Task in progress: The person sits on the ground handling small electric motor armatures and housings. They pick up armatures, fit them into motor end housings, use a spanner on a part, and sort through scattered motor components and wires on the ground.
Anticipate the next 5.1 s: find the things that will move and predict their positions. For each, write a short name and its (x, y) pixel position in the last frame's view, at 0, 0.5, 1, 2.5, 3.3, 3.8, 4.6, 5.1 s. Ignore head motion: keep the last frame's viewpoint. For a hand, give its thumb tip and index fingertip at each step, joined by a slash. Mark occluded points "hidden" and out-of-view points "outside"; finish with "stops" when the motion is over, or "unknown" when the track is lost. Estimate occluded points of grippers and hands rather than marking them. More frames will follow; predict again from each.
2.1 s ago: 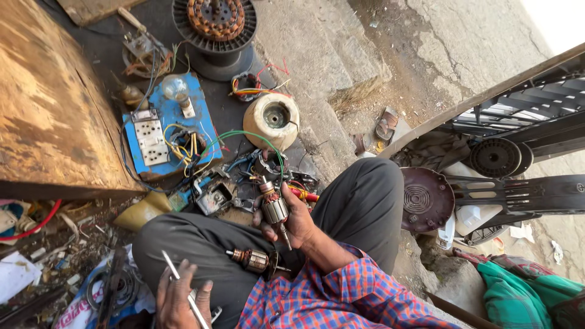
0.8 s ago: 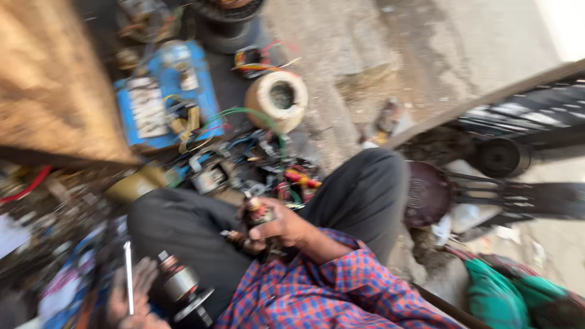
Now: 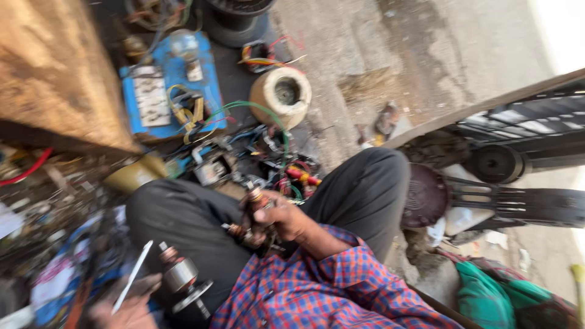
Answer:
copper-wound motor armature: (262, 207) (258, 211) (262, 209) (263, 209) (243, 228) stops
armature with white fan disc: (180, 274) (180, 274) (180, 274) (180, 274) (176, 276) (174, 279) stops
thin metal file: (132, 277) (124, 303) (128, 299) (131, 300) (173, 261) (177, 253) stops
left hand: (130, 299)/(135, 280) (116, 316)/(125, 300) (129, 302)/(132, 290) (113, 306)/(121, 296) (189, 266)/(171, 275) (188, 270)/(170, 259) (184, 272)/(167, 267) (186, 270)/(169, 259)
right hand: (259, 214)/(243, 204) (262, 203)/(241, 206) (265, 200)/(243, 204) (267, 199)/(245, 202) (229, 243)/(231, 230) (224, 240)/(230, 230) stops

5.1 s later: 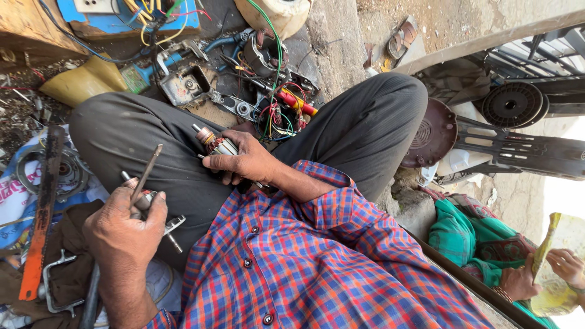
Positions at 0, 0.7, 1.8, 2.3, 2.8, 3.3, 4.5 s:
copper-wound motor armature: (223, 149) (224, 149) (225, 148) (226, 146) (226, 146) (226, 145) (249, 115)
thin metal file: (144, 177) (148, 172) (148, 171) (150, 170) (151, 168) (151, 163) (106, 167)
left hand: (161, 196)/(139, 183) (162, 193)/(139, 180) (162, 193)/(139, 181) (164, 193)/(141, 178) (162, 189)/(142, 178) (164, 191)/(144, 181) (170, 187)/(125, 195)
right hand: (206, 162)/(210, 153) (206, 161)/(211, 151) (208, 160)/(211, 149) (209, 159)/(213, 148) (208, 158)/(213, 148) (209, 157)/(212, 146) (237, 119)/(239, 111)

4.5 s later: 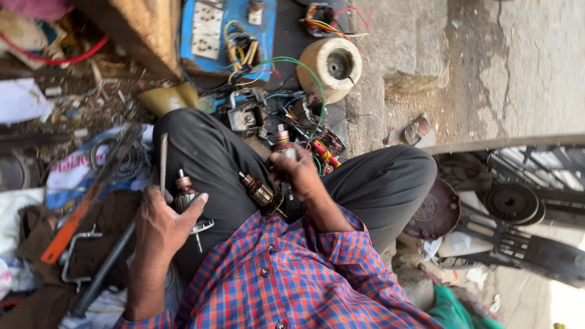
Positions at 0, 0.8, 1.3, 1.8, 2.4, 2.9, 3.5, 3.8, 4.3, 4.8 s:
copper-wound motor armature: (286, 155) hidden hidden hidden (179, 99) stops
armature with white fan disc: (187, 202) (153, 141) (133, 106) stops
metal motor end bracket: (278, 144) (278, 144) (278, 144) (278, 144) (278, 144) (280, 157) (266, 162) (271, 162) (268, 143) (274, 139)
left hand: (205, 197)/(168, 193) (94, 74)/(105, 81) (108, 70)/(95, 83) (94, 105)/(76, 104) (273, 167)/(277, 155) (272, 158)/(271, 160) (256, 172)/(260, 153) (257, 170)/(264, 154) (263, 159)/(259, 141) (264, 152)/(274, 147)
right hand: (275, 157)/(277, 152) (174, 103)/(166, 74) (167, 109)/(170, 87) (280, 156)/(276, 122) (328, 139)/(339, 125) (328, 138)/(337, 121) (308, 156)/(311, 126) (289, 167)/(283, 145) (303, 165)/(300, 151) (294, 146)/(291, 119)

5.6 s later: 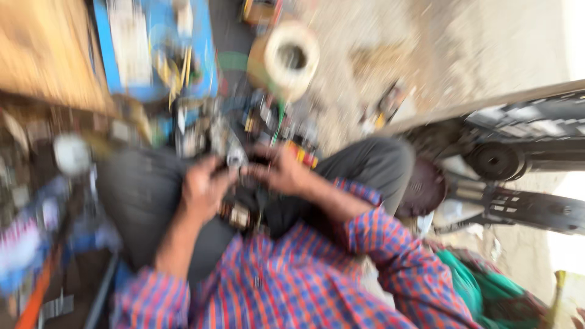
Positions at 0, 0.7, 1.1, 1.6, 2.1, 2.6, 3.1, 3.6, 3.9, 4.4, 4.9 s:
metal motor end bracket: (229, 148) outside (310, 25) (321, 19) (358, 7) (309, 27) (310, 24) (311, 23) (313, 22) (321, 19) (345, 21)
left hand: (235, 172)/(235, 161) (226, 159)/(225, 146) stops
right hand: (246, 172)/(243, 156) (334, 17)/(331, 10) (309, 49)/(314, 37) (325, 44)/(328, 26) (352, 36)/(362, 16) (315, 52)/(318, 32) (315, 49)/(317, 31) (316, 47)/(319, 29) (317, 47)/(320, 29) (326, 48)/(329, 28) (368, 32)/(352, 22)

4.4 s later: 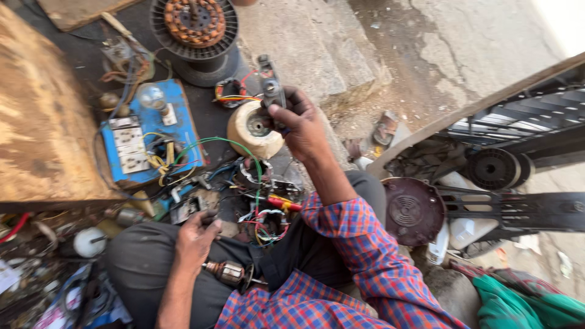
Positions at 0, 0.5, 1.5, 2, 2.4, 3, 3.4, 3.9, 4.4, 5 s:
metal motor end bracket: (271, 86) (292, 82) (258, 121) (254, 126) (250, 131) stops
round maroon base cover: (409, 211) (409, 211) (409, 211) (409, 211) (409, 211) (406, 216) (459, 225) (397, 217) (400, 220) (396, 213)
cream plastic lower housing: hidden hidden hidden (387, 201) (387, 201) (387, 201) (387, 201) (406, 196) (424, 192) (415, 189)
left hand: (218, 222)/(217, 212) (219, 222)/(217, 212) (217, 228)/(215, 217) (178, 241)/(177, 232) (184, 238)/(180, 232) (196, 238)/(193, 229) (191, 236)/(189, 227) (195, 235)/(191, 228) (199, 235)/(195, 227) (203, 231)/(201, 223)
right hand: (273, 108)/(274, 92) (304, 87)/(293, 83) (250, 122)/(258, 113) unknown

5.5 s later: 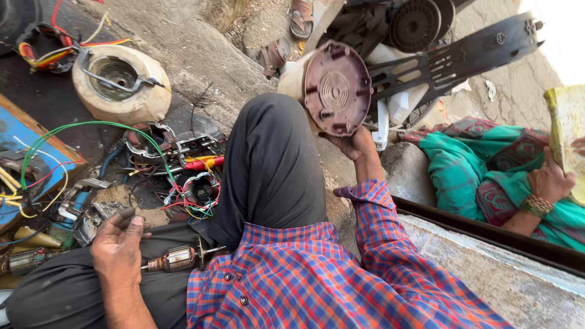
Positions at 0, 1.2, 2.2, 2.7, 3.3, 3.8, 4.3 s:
round maroon base cover: (336, 90) outside stops
cream plastic lower housing: (297, 84) outside stops
cream conical mixer housing: (122, 85) (122, 85) (127, 76) outside outside outside outside
left hand: (139, 219)/(132, 209) (154, 213)/(146, 204) (157, 204)/(149, 196) (162, 203)/(153, 196) (162, 202)/(154, 196) (159, 200)/(151, 193) (151, 187)/(145, 180)
right hand: (345, 116)/(333, 112) (175, 3)/(183, 4) (118, 56)/(113, 22) outside outside (135, 93)/(108, 53) (147, 156)/(132, 128)

